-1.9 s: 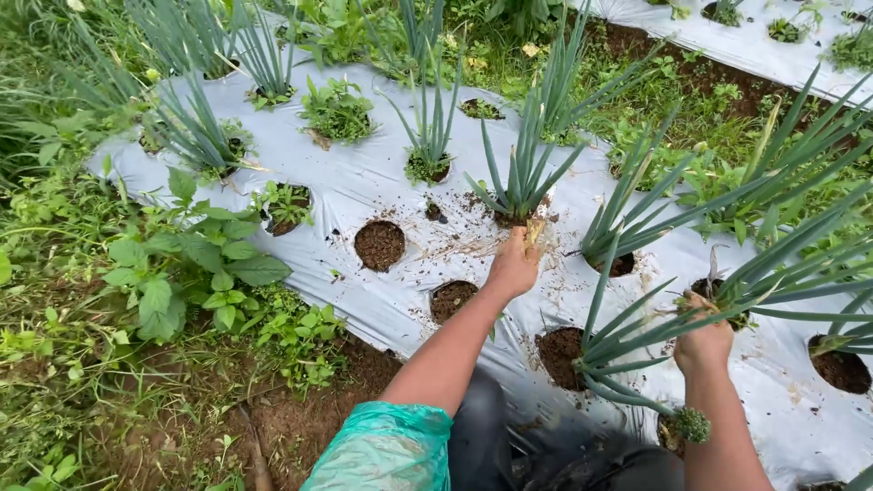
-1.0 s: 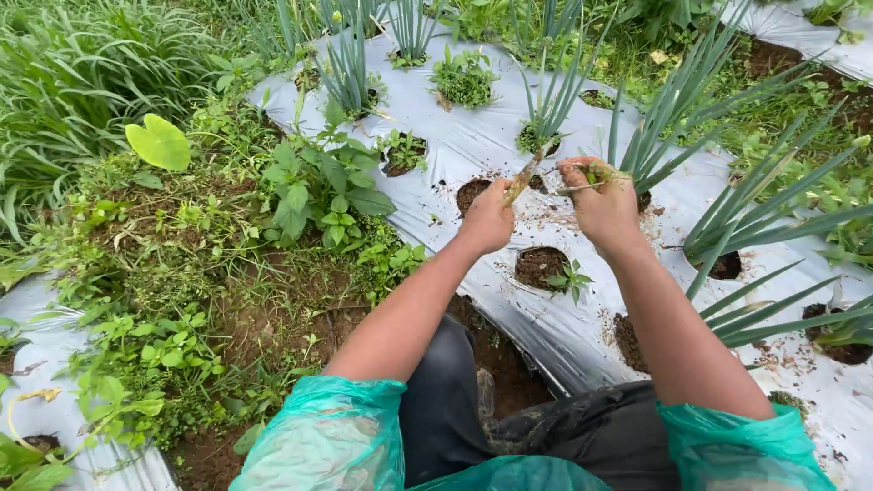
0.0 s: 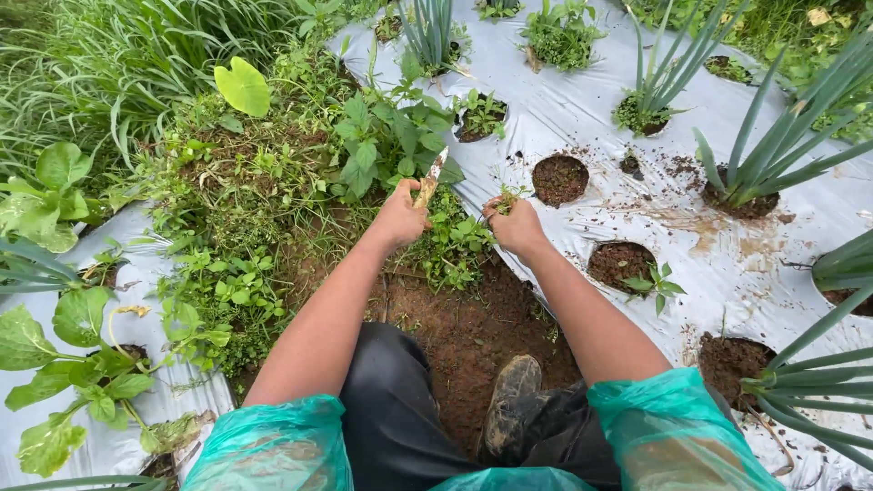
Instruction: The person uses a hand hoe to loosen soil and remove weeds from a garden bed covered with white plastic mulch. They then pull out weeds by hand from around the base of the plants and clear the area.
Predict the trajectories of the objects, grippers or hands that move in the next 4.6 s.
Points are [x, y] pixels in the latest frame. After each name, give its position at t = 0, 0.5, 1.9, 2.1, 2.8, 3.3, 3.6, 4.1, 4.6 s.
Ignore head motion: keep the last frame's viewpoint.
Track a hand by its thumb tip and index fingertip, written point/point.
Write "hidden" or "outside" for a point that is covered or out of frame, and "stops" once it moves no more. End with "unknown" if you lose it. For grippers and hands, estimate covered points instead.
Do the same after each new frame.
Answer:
small knife with pale handle: [428, 184] [377, 229] [444, 301] [434, 307] [407, 293] [392, 272] [389, 278] [385, 289] [385, 289]
hand hoe with wooden handle: [382, 311] [382, 311] [382, 311] [382, 311] [372, 309] [370, 273] [388, 263] [462, 249] [504, 265]
left hand: [427, 215]/[420, 191] [370, 245]/[366, 235] [399, 310]/[389, 303] [391, 339]/[378, 320] [378, 310]/[378, 308] [369, 273]/[379, 270] [389, 270]/[399, 264] [444, 251]/[450, 248] [474, 261]/[490, 238]
right hand: [484, 218]/[489, 222] [403, 247]/[406, 255] [430, 297]/[438, 303] [419, 301]/[431, 304] [400, 291]/[408, 292] [382, 272]/[385, 286] [393, 268]/[408, 265] [457, 260]/[457, 262] [498, 274]/[494, 278]

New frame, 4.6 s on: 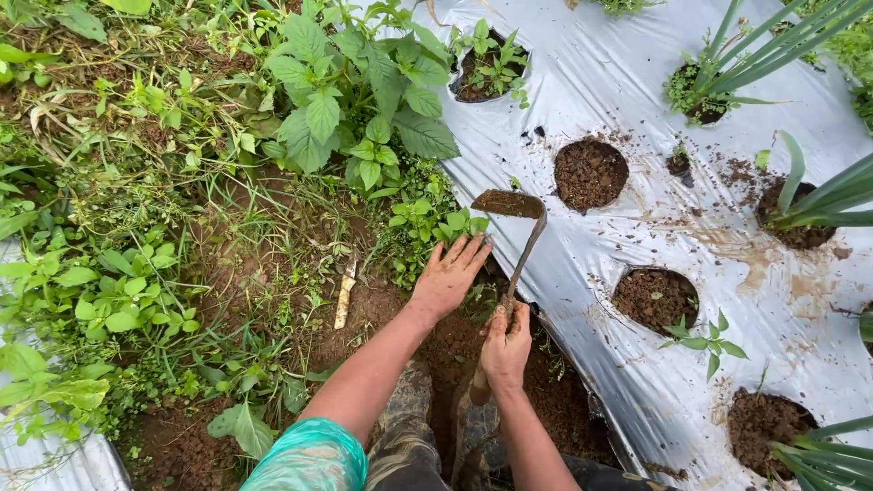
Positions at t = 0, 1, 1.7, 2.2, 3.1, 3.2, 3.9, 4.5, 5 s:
hand hoe with wooden handle: [511, 292] [486, 287] [468, 271] [444, 259] [454, 266] [459, 269] [453, 274] [424, 263] [431, 271]
clump of low leafy weeds: [434, 232] [423, 244] [410, 249] [402, 252] [413, 271] [419, 274] [419, 273] [406, 269] [404, 269]
left hand: [467, 275]/[490, 248] [406, 245]/[409, 244] [437, 235]/[429, 229] [421, 244]/[420, 257] [410, 258]/[411, 270] [414, 257]/[416, 265] [408, 266]/[410, 262] [405, 269]/[407, 270] [401, 266]/[394, 275]
right hand: [505, 307]/[497, 309] [476, 306]/[476, 304] [464, 292]/[468, 290] [443, 279]/[450, 275] [442, 294]/[447, 292] [445, 292]/[448, 290] [444, 295]/[441, 297] [422, 278]/[425, 277] [424, 287]/[426, 287]

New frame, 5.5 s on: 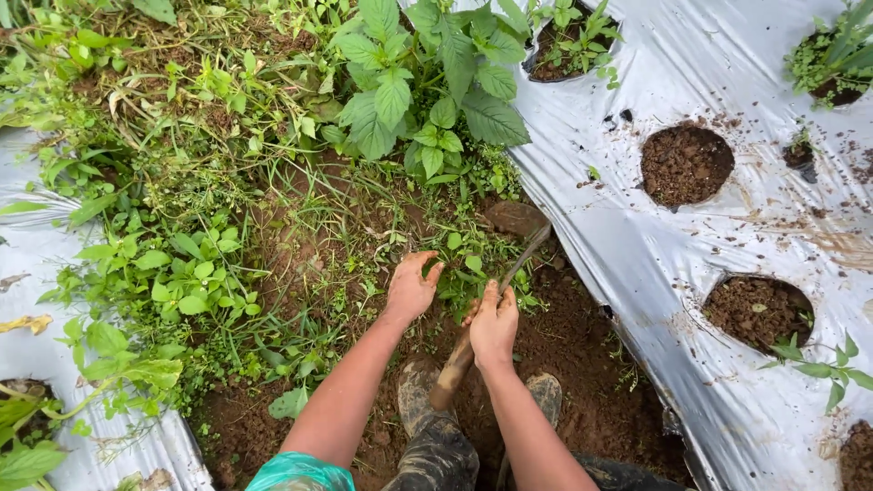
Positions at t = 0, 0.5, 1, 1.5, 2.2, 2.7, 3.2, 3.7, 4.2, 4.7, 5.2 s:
hand hoe with wooden handle: [498, 292] [477, 297] [464, 288] [468, 281] [472, 309] [471, 323] [502, 324] [491, 328] [485, 320] [477, 324] [481, 330]
left hand: [441, 267]/[438, 258] [439, 256]/[444, 249] [424, 246]/[430, 241] [412, 248]/[421, 243] [422, 250]/[430, 245] [424, 250]/[432, 246] [486, 297]/[492, 266] [460, 273]/[465, 267] [454, 276]/[460, 271] stops
right hand: [494, 284]/[484, 290] [478, 291]/[467, 297] [463, 278]/[460, 281] [469, 271]/[459, 273] [469, 304]/[458, 304] [469, 318]/[459, 317] [503, 325]/[487, 330] [491, 321]/[474, 330] [487, 315]/[472, 324] [479, 318]/[463, 327] [482, 321]/[468, 326]

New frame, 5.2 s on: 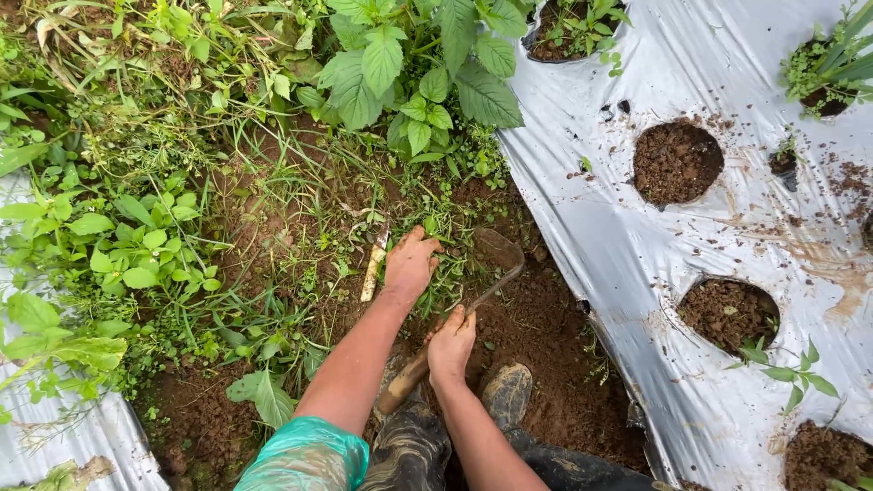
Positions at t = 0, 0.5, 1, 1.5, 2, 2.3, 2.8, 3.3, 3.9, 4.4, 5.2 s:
hand hoe with wooden handle: [460, 318] [460, 319] [452, 312] [450, 290] [449, 301] [458, 292] [427, 307] [448, 280] [464, 274] [452, 273] [468, 269]
clump of low leafy weeds: [439, 256] [439, 256] [429, 255] [424, 244] [427, 255] stops
left hand: [434, 261]/[439, 256] [432, 260]/[438, 256] [425, 255]/[427, 249] [418, 254]/[420, 250] [407, 241]/[407, 237] [394, 241]/[388, 231] [400, 256]/[395, 248] [396, 252]/[391, 246] [425, 242]/[423, 241] [416, 245]/[421, 248] [414, 251]/[417, 248]
right hand: [461, 309]/[447, 313] [460, 312]/[444, 320] [455, 310]/[441, 315] [454, 279]/[440, 290] [446, 298]/[432, 301] [457, 289]/[443, 294] [429, 302]/[416, 312] [448, 273]/[433, 281] [466, 271]/[450, 280] [454, 267]/[438, 279] [470, 266]/[455, 262]

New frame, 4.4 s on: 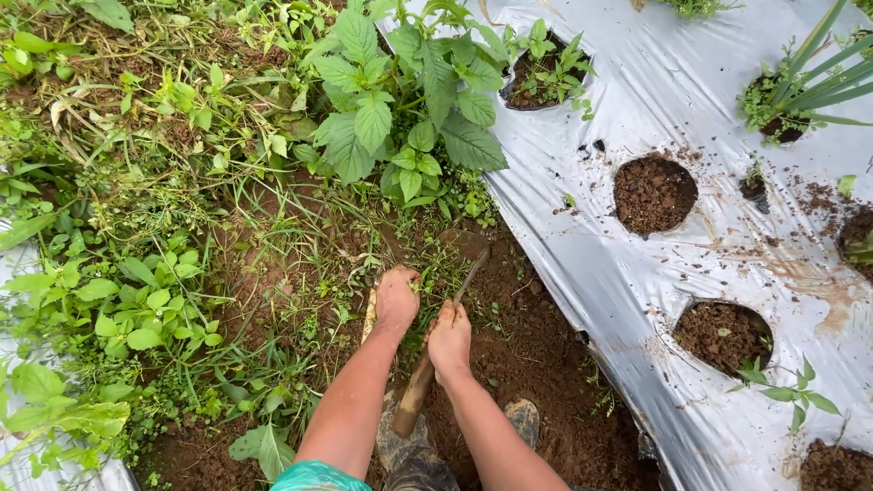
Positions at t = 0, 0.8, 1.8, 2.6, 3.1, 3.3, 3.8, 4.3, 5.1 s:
hand hoe with wooden handle: [449, 311] [465, 307] [463, 324] [471, 357] [447, 357] [475, 370] [466, 374] [440, 377] [435, 367]
left hand: [412, 285]/[417, 288] [411, 291]/[413, 287] [400, 294]/[404, 293] [384, 296]/[387, 287] [394, 307]/[397, 293] [396, 310]/[396, 295] [389, 310]/[392, 298] [383, 309]/[387, 295] [370, 296]/[375, 288]
right hand: [451, 305]/[436, 318] [466, 303]/[451, 300] [464, 318]/[449, 326] [477, 351]/[462, 358] [454, 354]/[435, 361] [486, 368]/[466, 372] [479, 368]/[462, 371] [451, 368]/[434, 373] [450, 361]/[432, 365]

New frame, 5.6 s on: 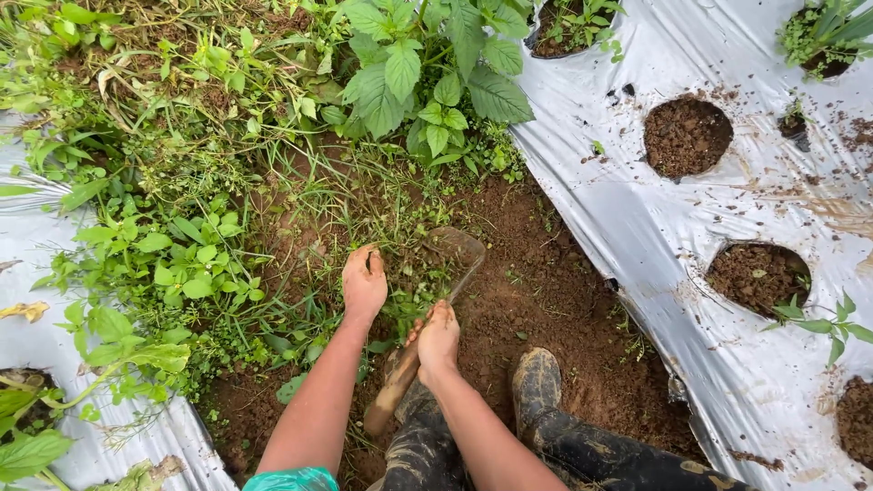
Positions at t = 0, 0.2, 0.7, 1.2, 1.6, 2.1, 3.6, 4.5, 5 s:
small knife with pale handle: hidden hidden hidden hidden hidden [389, 272] [358, 257] [343, 278] [303, 262]
hand hoe with wooden handle: [438, 314] [465, 289] [448, 295] [451, 306] [451, 313] [458, 285] [462, 264] [406, 240] [426, 223]
clump of low leafy weeds: [413, 267] [413, 267] [413, 267] [413, 267] [413, 267] [406, 264] [364, 262] stops
left hand: [372, 251]/[374, 247] [372, 253]/[376, 248] [369, 266]/[374, 252] [375, 269]/[379, 265] [381, 265]/[383, 260] [418, 273]/[423, 262] [356, 278]/[351, 258] [344, 299]/[337, 289] [326, 289]/[293, 269]
right hand: [442, 304]/[430, 316] [478, 278]/[462, 287] [458, 287]/[442, 297] [456, 298]/[445, 308] [456, 306]/[442, 317] [466, 272]/[456, 283] [458, 254]/[453, 267] [398, 225]/[392, 238] [420, 211]/[416, 224]

